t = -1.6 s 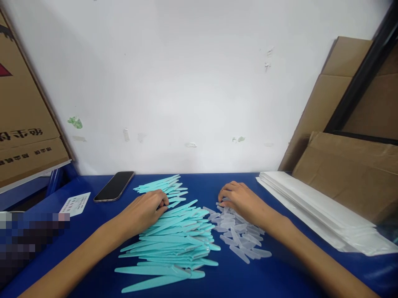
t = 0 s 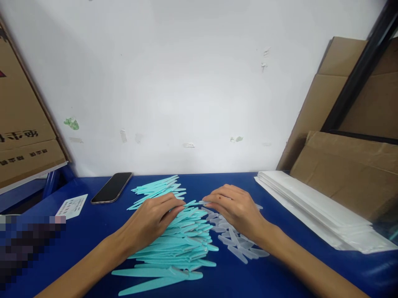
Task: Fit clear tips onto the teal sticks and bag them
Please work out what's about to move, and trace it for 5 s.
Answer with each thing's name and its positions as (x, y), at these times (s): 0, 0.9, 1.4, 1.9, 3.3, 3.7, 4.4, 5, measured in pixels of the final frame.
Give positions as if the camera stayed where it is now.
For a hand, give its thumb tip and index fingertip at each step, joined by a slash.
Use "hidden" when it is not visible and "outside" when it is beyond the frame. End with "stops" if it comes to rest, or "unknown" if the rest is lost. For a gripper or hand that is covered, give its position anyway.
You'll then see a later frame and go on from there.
teal plastic stick: (169, 209) (169, 211) (171, 211) (174, 216) (152, 205) (150, 204) (143, 192) (132, 199)
clear plastic tip: (205, 203) (203, 206) (203, 206) (199, 212) hidden hidden hidden hidden
left hand: (181, 207)/(186, 207) (182, 209)/(189, 207) (183, 210)/(191, 206) (188, 215)/(194, 211) (170, 207)/(171, 209) (166, 203)/(167, 204) (159, 188)/(160, 195) (162, 194)/(147, 208)
right hand: (209, 204)/(204, 201) (210, 207)/(204, 203) (210, 207)/(203, 202) (206, 215)/(201, 208) (224, 189)/(224, 192) (224, 189)/(224, 193) (223, 191)/(222, 195) (222, 192)/(221, 197)

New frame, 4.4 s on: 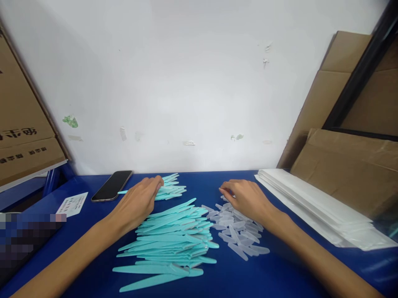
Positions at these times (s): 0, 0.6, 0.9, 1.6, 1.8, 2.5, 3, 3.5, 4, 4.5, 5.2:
teal plastic stick: (143, 190) (132, 197) (145, 197) hidden hidden hidden hidden hidden hidden hidden hidden
teal stick with clear tip: hidden hidden hidden (149, 189) (152, 191) (172, 209) (150, 195) hidden hidden hidden hidden
left hand: (159, 186)/(160, 193) (162, 192)/(147, 206) (170, 191)/(166, 194) (161, 195)/(160, 198) (167, 191)/(167, 192) (180, 205)/(187, 207) (168, 189)/(175, 188) (169, 205)/(169, 210) (172, 204)/(170, 210) (159, 198)/(163, 202) (158, 192)/(161, 181)
right hand: (223, 189)/(223, 193) (222, 190)/(221, 194) (222, 190)/(221, 195) (221, 190)/(221, 196) (213, 193)/(208, 181) (212, 209)/(201, 208) (212, 192)/(206, 182) (231, 193)/(230, 192) (233, 194)/(232, 197) stops

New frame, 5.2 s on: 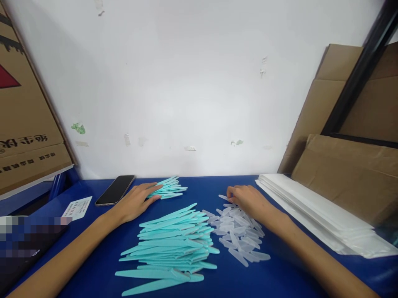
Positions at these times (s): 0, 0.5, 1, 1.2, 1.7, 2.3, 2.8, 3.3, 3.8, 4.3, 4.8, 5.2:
teal plastic stick: hidden hidden hidden hidden hidden (171, 212) (169, 212) (167, 208) (170, 202) stops
clear plastic tip: (224, 198) (224, 198) (224, 198) (224, 198) (224, 198) (224, 198) (221, 198) (221, 192) (212, 196) (209, 190) (208, 192) (208, 194)
left hand: (160, 196)/(163, 185) (159, 198)/(164, 189) (159, 197)/(164, 186) (161, 195)/(164, 187) (158, 193)/(161, 185) (172, 205)/(170, 208) (172, 212)/(172, 214) (172, 205)/(170, 210) (177, 201)/(179, 200) (175, 200)/(179, 198) (176, 199)/(178, 200) (177, 199)/(178, 202)
right hand: (231, 198)/(231, 201) (231, 198)/(230, 200) (231, 196)/(229, 199) (233, 196)/(231, 199) (234, 197)/(233, 200) (230, 196)/(229, 200) (222, 196)/(223, 198) (223, 191)/(219, 192) (210, 192)/(209, 192) (213, 191)/(212, 190) (212, 190)/(209, 191) (211, 191)/(208, 192)

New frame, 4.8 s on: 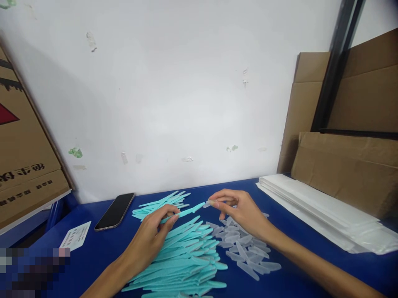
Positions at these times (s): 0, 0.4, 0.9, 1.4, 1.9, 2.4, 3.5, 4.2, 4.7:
teal plastic stick: (171, 217) (171, 218) (172, 222) (173, 228) (161, 209) (146, 222) hidden hidden hidden
clear plastic tip: (209, 204) (209, 205) (201, 214) (200, 221) (191, 204) (170, 221) (180, 219) hidden hidden
teal plastic stick: hidden hidden hidden hidden (172, 233) (172, 233) (171, 231) (168, 227) (171, 222)
clear plastic tip: hidden hidden hidden hidden hidden hidden (236, 206) (235, 205) (218, 196)
left hand: (178, 215)/(180, 215) (178, 215)/(180, 217) (183, 219)/(187, 220) (183, 223)/(188, 227) (167, 209)/(169, 208) (155, 221)/(154, 224) (173, 229)/(170, 232) (172, 225)/(169, 231) (176, 218)/(174, 225)
right hand: (212, 202)/(209, 203) (212, 203)/(209, 204) (207, 212)/(205, 212) (206, 217)/(206, 221) (209, 208)/(206, 200) (213, 201)/(211, 203) (238, 207)/(238, 208) (236, 206)/(236, 206) (217, 199)/(215, 199)

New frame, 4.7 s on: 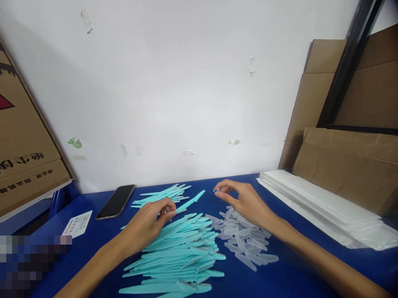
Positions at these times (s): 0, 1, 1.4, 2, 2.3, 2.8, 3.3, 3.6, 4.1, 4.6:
teal plastic stick: (171, 214) (172, 214) (172, 214) (166, 212) (157, 213) (159, 211) (157, 213) (157, 213) hidden hidden
clear plastic tip: (218, 190) (212, 199) (211, 205) (196, 204) (182, 208) (184, 207) (185, 207) (185, 207) hidden hidden
teal plastic stick: hidden hidden hidden hidden hidden hidden (164, 224) (164, 223) (163, 211) (171, 218)
clear plastic tip: hidden hidden hidden hidden hidden hidden (237, 201) (234, 200) (220, 194) (205, 209)
left hand: (176, 209)/(174, 216) (181, 213)/(185, 212) (175, 212)/(181, 212) (169, 209)/(171, 213) (159, 211)/(159, 218) (164, 210)/(163, 213) (175, 221)/(171, 225) (175, 218)/(169, 225) (175, 204)/(173, 209) (181, 214)/(181, 223)
right hand: (217, 192)/(215, 192) (211, 197)/(213, 200) (210, 204)/(217, 207) (212, 192)/(212, 185) (235, 171)/(234, 167) (232, 179)/(227, 172) (237, 200)/(237, 201) (233, 198)/(237, 202) (220, 193)/(217, 193) (210, 211)/(202, 208)

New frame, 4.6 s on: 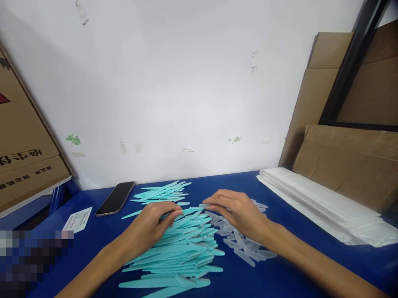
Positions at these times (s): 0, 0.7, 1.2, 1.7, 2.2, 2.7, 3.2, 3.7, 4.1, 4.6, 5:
teal plastic stick: (170, 214) (172, 219) (173, 222) (155, 208) hidden hidden hidden hidden hidden hidden hidden
clear plastic tip: (205, 206) (199, 214) (196, 218) hidden hidden hidden hidden hidden hidden hidden hidden
teal plastic stick: hidden hidden hidden hidden (164, 220) (159, 215) (161, 211) (160, 208) (169, 207) (169, 208) (173, 214)
clear plastic tip: hidden hidden hidden hidden hidden (247, 200) (252, 201) (223, 187) (210, 200) (208, 204) (202, 211)
left hand: (181, 211)/(180, 220) (185, 215)/(184, 227) (188, 219)/(188, 230) (167, 206)/(166, 211) (175, 216)/(175, 218) (171, 218)/(170, 221) (171, 210)/(168, 217) (167, 204)/(169, 208) (177, 207)/(180, 209) (178, 208)/(182, 209) (181, 214)/(190, 212)
right hand: (209, 208)/(201, 205) (204, 215)/(196, 213) (202, 221)/(194, 219) (227, 189)/(227, 189) (243, 197)/(242, 195) (246, 196)/(246, 197) (253, 197)/(252, 200) (229, 190)/(215, 185) (211, 200)/(208, 202) (209, 205)/(204, 206) (207, 211)/(200, 211)

